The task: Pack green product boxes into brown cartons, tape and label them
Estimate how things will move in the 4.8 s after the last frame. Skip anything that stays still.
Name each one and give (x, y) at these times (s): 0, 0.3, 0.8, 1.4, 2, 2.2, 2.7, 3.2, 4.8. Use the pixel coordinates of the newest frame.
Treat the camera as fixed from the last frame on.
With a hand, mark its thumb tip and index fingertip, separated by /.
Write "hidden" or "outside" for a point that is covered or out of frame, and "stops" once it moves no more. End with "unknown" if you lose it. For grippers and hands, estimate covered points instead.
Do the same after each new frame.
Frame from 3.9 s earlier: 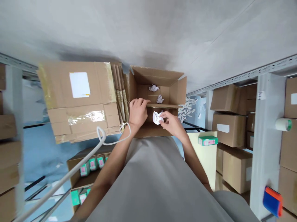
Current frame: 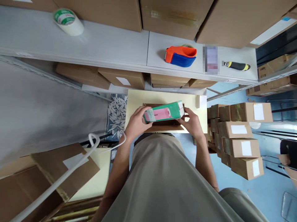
narrow brown carton: (163, 120) (163, 120) (163, 120) (165, 115) (125, 136) (97, 160) (60, 214) outside (59, 218)
green and pink product box: (163, 113) (164, 116) (163, 116) (80, 192) stops
left hand: (150, 122)/(151, 109) (151, 122)/(157, 114) (152, 121)/(158, 113) (145, 116)/(144, 117) (106, 154)/(108, 153) (87, 182)/(90, 180) outside outside outside
right hand: (176, 117)/(178, 107) (175, 120)/(173, 108) (175, 118)/(173, 112) (182, 116)/(184, 118) (144, 118)/(149, 121) (115, 133)/(122, 133) (75, 175)/(86, 172) (58, 188)/(68, 180) (42, 201)/(36, 202)

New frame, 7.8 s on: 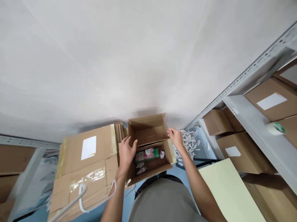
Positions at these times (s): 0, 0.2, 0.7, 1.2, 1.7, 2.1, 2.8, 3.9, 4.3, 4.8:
narrow brown carton: (151, 159) (151, 159) (151, 159) (151, 159) (149, 160) (154, 163) (233, 221) outside outside outside
wide open brown carton: (148, 131) (153, 128) (183, 134) (172, 144) stops
left hand: (136, 139)/(132, 136) (139, 134)/(138, 129) (179, 122)/(179, 117) (179, 122)/(178, 116) (135, 159)/(123, 156) (134, 160)/(135, 156) (208, 181)/(208, 174) (250, 209)/(244, 202) (249, 204)/(243, 197) (256, 206)/(251, 193)
right hand: (170, 129)/(168, 130) (175, 129)/(177, 129) (205, 148)/(201, 150) unknown

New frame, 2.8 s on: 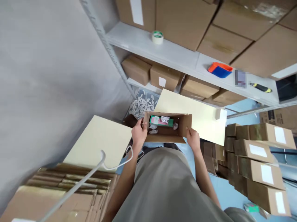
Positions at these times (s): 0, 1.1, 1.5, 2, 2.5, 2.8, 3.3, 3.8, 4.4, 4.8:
narrow brown carton: (166, 127) (195, 115) (193, 113) (192, 108) (191, 107) (191, 108) stops
orange and blue tape dispenser: (220, 70) (220, 70) (220, 70) (220, 70) (220, 70) (220, 70) (220, 70) (220, 70) (214, 70) (216, 78)
left hand: (145, 123)/(144, 119) (179, 108)/(177, 107) (177, 106)/(175, 105) (180, 103)/(176, 99) (184, 109)/(181, 97) (181, 108)/(183, 103) (179, 105)/(180, 107) (204, 81)/(205, 82) (207, 84)/(206, 82) (215, 86)/(210, 87)
right hand: (186, 128)/(187, 135) (210, 121)/(208, 125) (209, 118)/(207, 122) (205, 112)/(203, 115) (198, 115)/(203, 108) (199, 115)/(200, 110) (199, 114)/(197, 114) (220, 78)/(223, 71) (214, 76)/(216, 74) (219, 83)/(213, 84)

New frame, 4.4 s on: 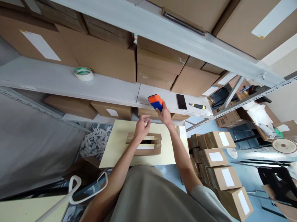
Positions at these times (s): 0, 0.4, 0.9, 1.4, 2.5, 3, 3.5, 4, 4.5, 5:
orange and blue tape dispenser: (156, 102) (156, 113) (162, 108) (158, 114) (147, 147) (144, 149) (151, 139) (147, 142) (145, 143) (150, 142)
left hand: (150, 119)/(149, 117) (157, 122)/(155, 120) (163, 117)/(161, 116) (160, 122)/(158, 122) (139, 141)/(139, 140) (134, 143)/(135, 143) (125, 141)/(124, 144) (123, 141)/(122, 143) (127, 142)/(126, 143) (137, 137)/(139, 132)
right hand: (157, 108)/(159, 105) (159, 118)/(156, 118) (182, 102)/(181, 97) (182, 105)/(179, 100) (147, 152)/(149, 149) (144, 154)/(149, 151) (148, 143)/(157, 141) (142, 146)/(152, 145) (141, 148)/(150, 146) (146, 146)/(154, 147)

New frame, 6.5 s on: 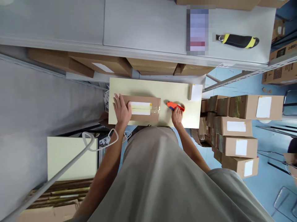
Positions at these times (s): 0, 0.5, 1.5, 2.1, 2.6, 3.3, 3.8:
narrow brown carton: (140, 109) (140, 109) (134, 100) (134, 97) stops
orange and blue tape dispenser: (175, 107) (176, 109) (176, 109) (176, 106) (165, 116) (169, 129) (171, 127)
left hand: (131, 102)/(121, 94) (134, 109)/(124, 108) (124, 114)/(124, 110) (149, 121)/(147, 118) (165, 124)/(164, 123) (163, 127)/(162, 126) (161, 127)/(161, 127)
right hand: (174, 110)/(175, 107) (150, 109)/(161, 106) (153, 115)/(153, 111) (173, 109)/(175, 107) (163, 121)/(162, 121) (172, 134)/(173, 130) (174, 131)/(175, 127)

